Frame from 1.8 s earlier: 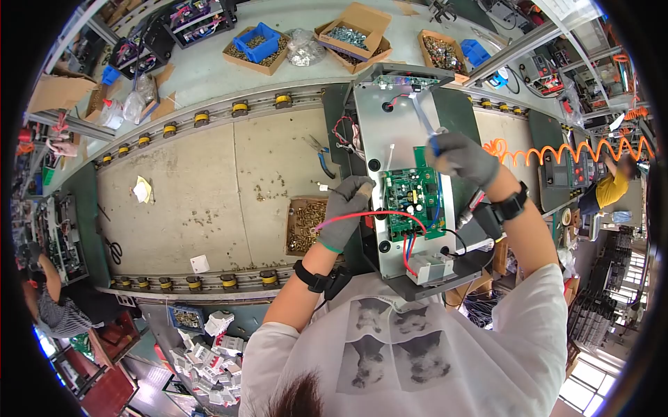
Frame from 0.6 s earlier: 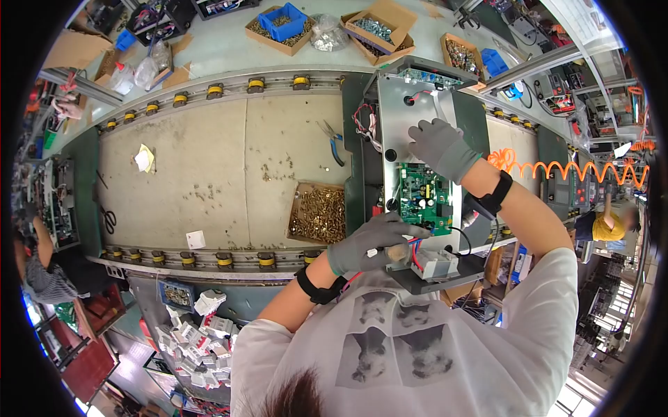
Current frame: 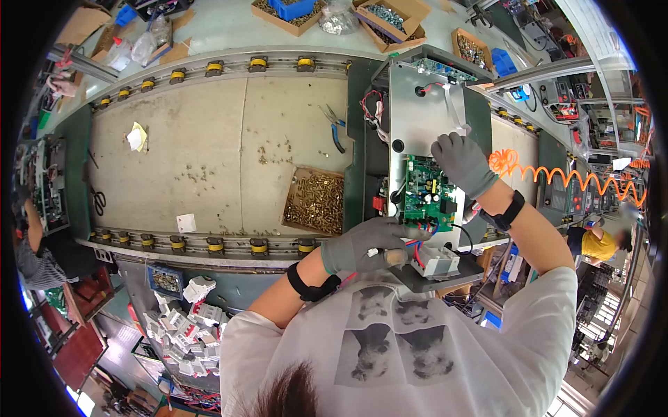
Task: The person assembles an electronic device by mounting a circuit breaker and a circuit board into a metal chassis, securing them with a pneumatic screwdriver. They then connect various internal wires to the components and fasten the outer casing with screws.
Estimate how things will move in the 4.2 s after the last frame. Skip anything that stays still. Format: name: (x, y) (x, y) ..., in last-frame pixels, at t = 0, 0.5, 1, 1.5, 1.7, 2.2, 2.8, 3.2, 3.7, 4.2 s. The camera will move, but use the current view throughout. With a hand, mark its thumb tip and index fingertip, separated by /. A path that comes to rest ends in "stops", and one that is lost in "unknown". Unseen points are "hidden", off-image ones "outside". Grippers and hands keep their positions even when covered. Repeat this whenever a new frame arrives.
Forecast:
thin white wire with connector: (403, 177) (419, 153) (415, 155) (418, 155) (418, 155) (417, 158) (408, 179) (409, 176) (418, 158) (418, 159)
left hand: (402, 260)/(417, 250) (405, 256)/(417, 246) (405, 257)/(416, 250) (407, 256)/(412, 254) (405, 254)/(412, 247) (402, 252)/(410, 247) (401, 257)/(400, 254) stops

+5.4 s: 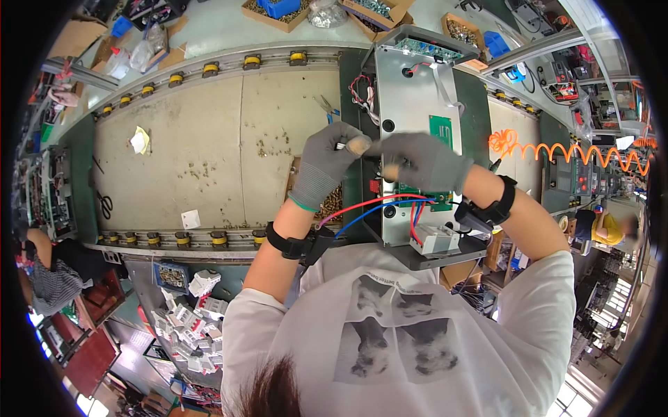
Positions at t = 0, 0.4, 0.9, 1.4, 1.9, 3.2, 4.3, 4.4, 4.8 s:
twisted red and black wire: (356, 87) (356, 87) (356, 87) (364, 81) (367, 115) (361, 128) (354, 123) stops
left hand: (369, 145)/(360, 146) (369, 164)/(369, 151) (356, 134)/(352, 116) (361, 76)/(369, 78) (367, 129)/(374, 128) (384, 164)/(386, 153) (367, 138)/(359, 125) (367, 139)/(362, 131) (369, 140)/(365, 138)
right hand: (386, 171)/(378, 153) (383, 164)/(384, 164) (401, 175)/(404, 181) (415, 177)/(409, 177) (418, 161)/(417, 163) (401, 159)/(403, 158) (410, 136)/(413, 136) (413, 140)/(418, 141) (409, 141)/(416, 144)

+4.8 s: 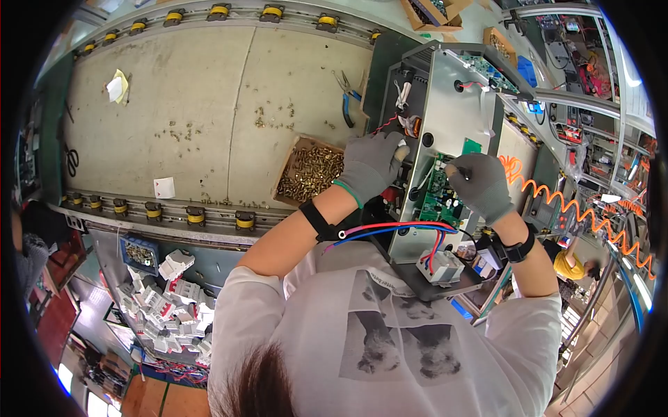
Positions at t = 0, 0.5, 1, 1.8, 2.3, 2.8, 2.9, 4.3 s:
twisted red and black wire: (386, 125) (386, 125) (396, 125) (409, 124) (416, 127) (418, 134) (422, 137) (430, 141)
left hand: (402, 149)/(396, 143) (401, 153)/(396, 146) (396, 146)/(395, 137) (416, 146)/(421, 139) (422, 139)/(430, 137) (415, 150)/(420, 143) (416, 143)/(423, 139) (414, 140)/(417, 136)
right hand: (451, 168)/(454, 171) (448, 163)/(456, 169) (447, 162)/(459, 171) (468, 189)/(454, 151) (461, 168)/(452, 147) (455, 161)/(449, 146) (455, 161)/(449, 147) (445, 159)/(443, 148)

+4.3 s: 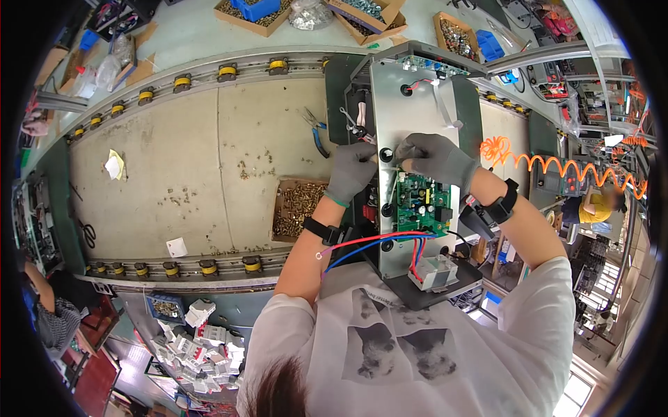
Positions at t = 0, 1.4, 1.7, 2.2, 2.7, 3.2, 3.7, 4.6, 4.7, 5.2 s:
twisted red and black wire: (387, 155) (408, 151) (410, 153) (411, 154) (402, 166) (404, 159) (405, 153) stops
left hand: (377, 157)/(379, 152) (398, 192)/(384, 182) (411, 197)/(396, 189) (405, 200)/(403, 197) (407, 193)/(404, 180) (394, 187)/(394, 183) (388, 181)/(390, 177) (389, 182)/(387, 182) stops
right hand: (407, 168)/(406, 157) (424, 169)/(418, 176) (425, 172)/(420, 174) (428, 171)/(426, 171) (415, 187)/(417, 177) (412, 183)/(425, 183) (408, 176)/(423, 179) (410, 178)/(423, 180) (409, 177)/(424, 180) (412, 176)/(416, 181)

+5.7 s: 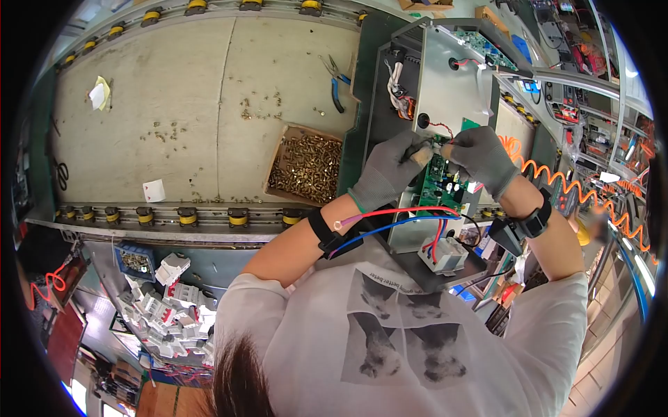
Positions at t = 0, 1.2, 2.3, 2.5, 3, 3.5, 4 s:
metal chassis with circuit board: (448, 147) (448, 147) (465, 169) (465, 166) (456, 152) (447, 151) (451, 155)
twisted red and black wire: (444, 125) (438, 132) (454, 150) stops
left hand: (428, 155)/(423, 151) (429, 153)/(428, 138) (339, 139)/(339, 127) (267, 155)/(264, 148) (243, 117)/(240, 100) (189, 147)/(167, 154) (188, 158)/(184, 153)
right hand: (443, 149)/(448, 159) (449, 148)/(453, 146) (489, 259)/(492, 265) (494, 258)/(497, 256) stops

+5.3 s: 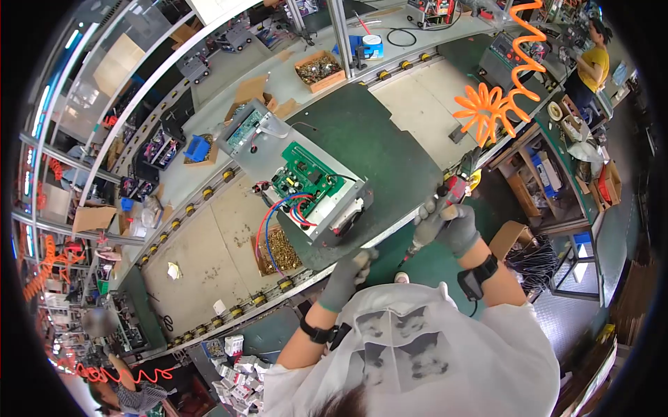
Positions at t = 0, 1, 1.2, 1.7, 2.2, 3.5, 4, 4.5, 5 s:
red and silver pneumatic screwdriver: (443, 204) (400, 292) (394, 308) (408, 287) (414, 299) (397, 271) (384, 263) (374, 260) (371, 261)
left hand: (366, 259)/(373, 261) (387, 313)/(377, 302) (371, 326)/(370, 317) (344, 272)/(346, 265) (350, 269)/(358, 269) (330, 238)/(331, 209) (321, 232)/(324, 215) (312, 230)/(317, 211) (316, 230)/(319, 213)
right hand: (448, 214)/(431, 185) (411, 296)/(391, 288) (414, 311)/(394, 297) (414, 307)/(415, 293) (417, 322)/(421, 305) (400, 291)/(401, 286) (390, 285)/(390, 282) (390, 302)/(389, 297) (384, 302)/(383, 298)

